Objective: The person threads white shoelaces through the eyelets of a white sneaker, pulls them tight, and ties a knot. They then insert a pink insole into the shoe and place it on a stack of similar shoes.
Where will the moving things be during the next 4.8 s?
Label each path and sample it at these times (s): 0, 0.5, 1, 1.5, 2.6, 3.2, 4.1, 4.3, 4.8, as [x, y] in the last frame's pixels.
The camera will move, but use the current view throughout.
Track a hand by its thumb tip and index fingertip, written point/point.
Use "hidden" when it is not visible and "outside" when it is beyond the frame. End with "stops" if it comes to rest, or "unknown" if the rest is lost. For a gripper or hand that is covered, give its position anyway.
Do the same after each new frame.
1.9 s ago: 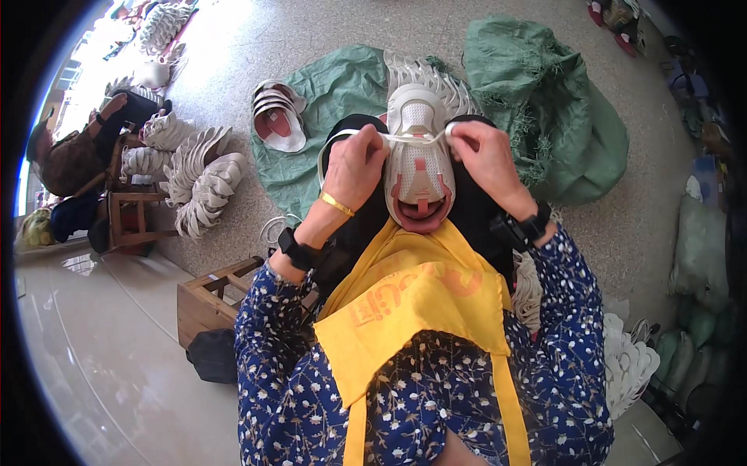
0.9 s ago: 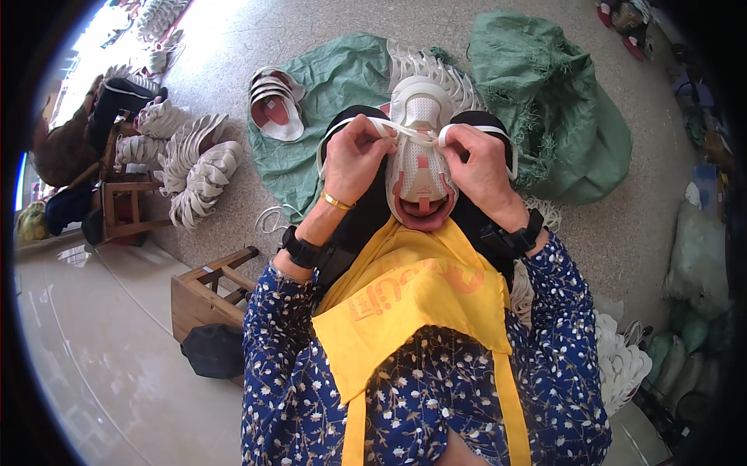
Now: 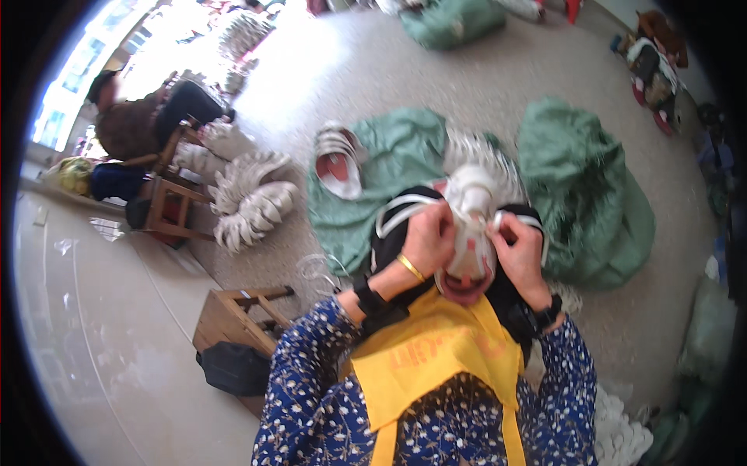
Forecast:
white and pink sneaker upper: [469, 233] [471, 231] [469, 228] [472, 225] [472, 226] [472, 215] [470, 215] [469, 215] [467, 227]
left hand: [451, 223]/[446, 223] [453, 218]/[444, 214] [455, 217]/[450, 211] [462, 231]/[456, 210] [456, 226]/[453, 211] [454, 227]/[451, 212] [450, 221]/[448, 212] [450, 221]/[448, 212] [448, 222]/[450, 201]
right hand: [492, 227]/[497, 227] [494, 224]/[503, 222] [489, 234]/[493, 225] [496, 231]/[497, 218] [488, 228]/[487, 225] [458, 224]/[460, 219] [456, 222]/[459, 219] [457, 223]/[458, 220] [483, 239]/[485, 243]

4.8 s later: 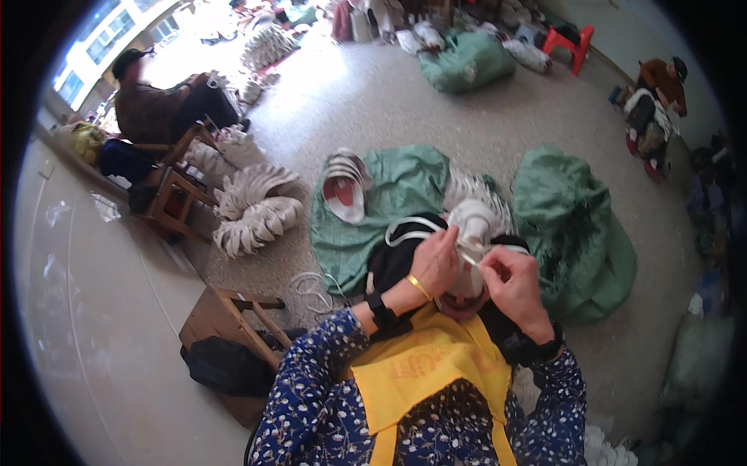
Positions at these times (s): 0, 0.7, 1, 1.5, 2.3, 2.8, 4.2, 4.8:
white shoelace: [469, 252] [482, 246] [484, 247] [486, 252] [464, 252] [466, 252] [472, 258] [467, 258]
left hand: [452, 250]/[455, 232] [455, 248]/[449, 245] [457, 243]/[452, 243] [481, 259]/[487, 256] [327, 233]/[324, 242] [444, 235]/[442, 228] [460, 263]/[451, 259] [406, 261]/[395, 251]
right hand: [485, 265]/[487, 268] [501, 223]/[499, 226] [504, 222]/[502, 224] [503, 239]/[501, 244] [581, 308]/[577, 312] [495, 275]/[496, 279] [487, 262]/[494, 262] [479, 266]/[486, 253]

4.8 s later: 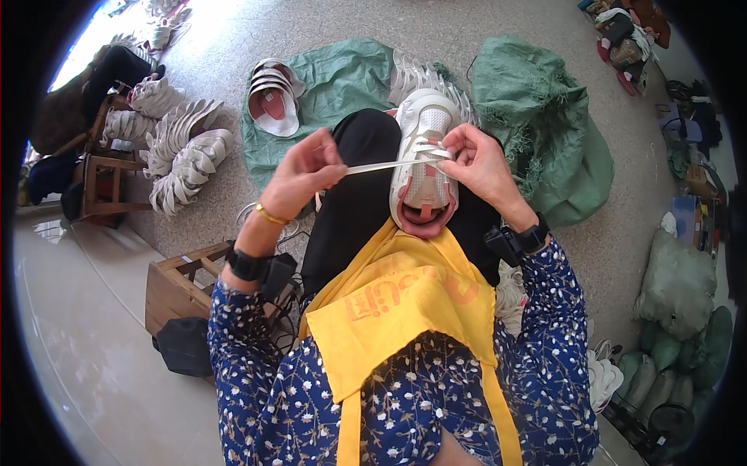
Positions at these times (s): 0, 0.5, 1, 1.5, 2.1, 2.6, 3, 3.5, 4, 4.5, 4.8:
left hand: [346, 169]/[329, 160] [347, 186]/[336, 179] [331, 157]/[327, 154] [239, 169]/[236, 167] [181, 189]/[177, 190] [195, 168]/[191, 167] [241, 113]/[236, 113] [353, 188]/[345, 190] [389, 159]/[379, 159] [396, 148]/[389, 149] [397, 151]/[389, 149]
right hand: [440, 163]/[448, 147] [458, 186]/[463, 173] [479, 174]/[480, 168] [552, 205]/[549, 198] [571, 222]/[567, 218] [573, 227]/[570, 226] [539, 211]/[539, 220] [514, 202]/[504, 199] [466, 174]/[464, 171] [464, 160]/[455, 151] [462, 161]/[453, 152]

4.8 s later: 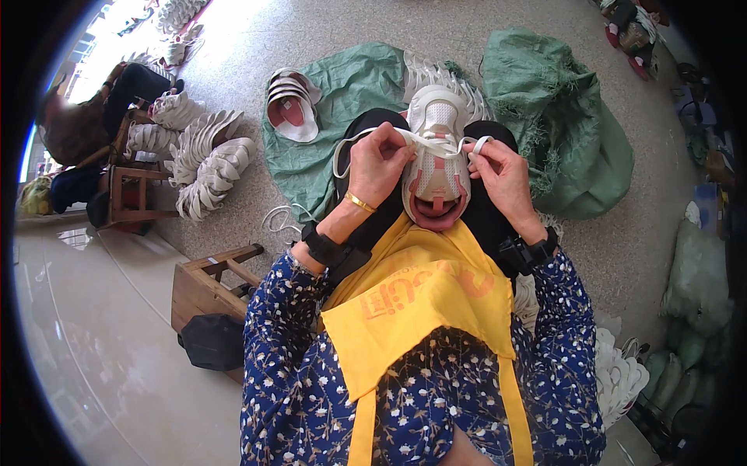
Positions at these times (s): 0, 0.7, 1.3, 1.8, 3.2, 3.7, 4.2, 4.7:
left hand: [409, 148]/[401, 147] [412, 153]/[401, 151] [416, 154]/[404, 151] [417, 154]/[409, 150] [422, 168]/[418, 150] [421, 163]/[417, 150] [419, 163]/[417, 148] [418, 162]/[421, 141]
right hand: [474, 155]/[465, 146] [472, 154]/[469, 149] [457, 157]/[462, 153] [464, 175]/[468, 158] [428, 180]/[430, 176] [424, 157]/[429, 152] [435, 163]/[437, 159] [437, 172]/[444, 173]

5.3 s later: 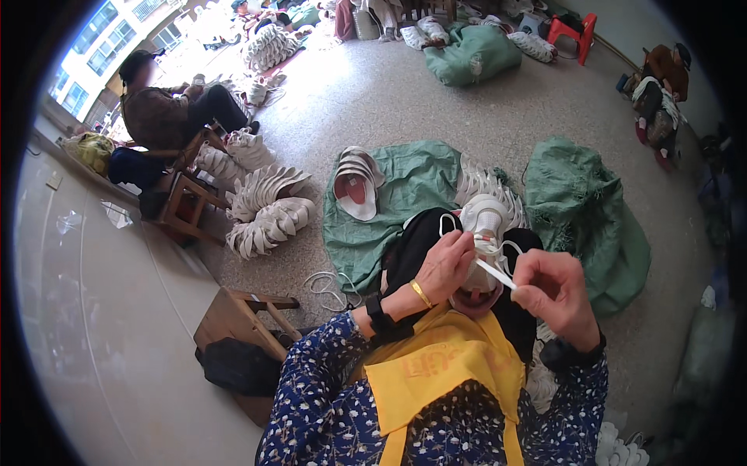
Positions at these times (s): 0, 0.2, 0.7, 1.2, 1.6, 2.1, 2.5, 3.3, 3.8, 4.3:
left hand: [471, 256]/[476, 245] [491, 277]/[494, 266] [457, 237]/[462, 252] [367, 233]/[361, 240] [459, 251]/[456, 242] [466, 255]/[464, 250] [466, 254]/[464, 246] [469, 257]/[461, 254] [452, 258]/[445, 250] [448, 270]/[437, 260]
right hand: [509, 298]/[521, 296] [508, 276]/[516, 279] [557, 270]/[558, 283] [609, 314]/[607, 321] [533, 285]/[531, 280] [511, 276]/[513, 280] [536, 305]/[538, 311] [503, 252]/[501, 250] [492, 269]/[497, 251] [496, 278]/[504, 271]

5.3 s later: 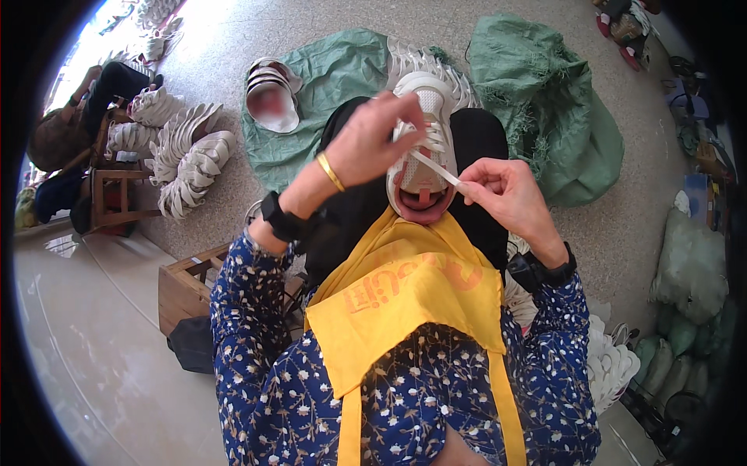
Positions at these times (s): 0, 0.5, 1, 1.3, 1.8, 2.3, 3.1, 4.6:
white shoelace: [425, 150] [421, 142] [413, 144] [411, 139] [415, 138] [414, 138] stops
left hand: [419, 134]/[417, 124] [383, 123]/[376, 123] [336, 121]/[323, 119] [417, 178]/[419, 169] [404, 164]/[397, 160] [403, 161]/[398, 158] [405, 156]/[401, 154] [416, 149]/[404, 146]
right hand: [461, 184]/[461, 186] [512, 194]/[507, 192] [461, 191]/[464, 192] [430, 183]/[432, 180] [433, 202]/[437, 194] [422, 207]/[425, 198] [440, 192]/[433, 189] [440, 161]/[437, 151]

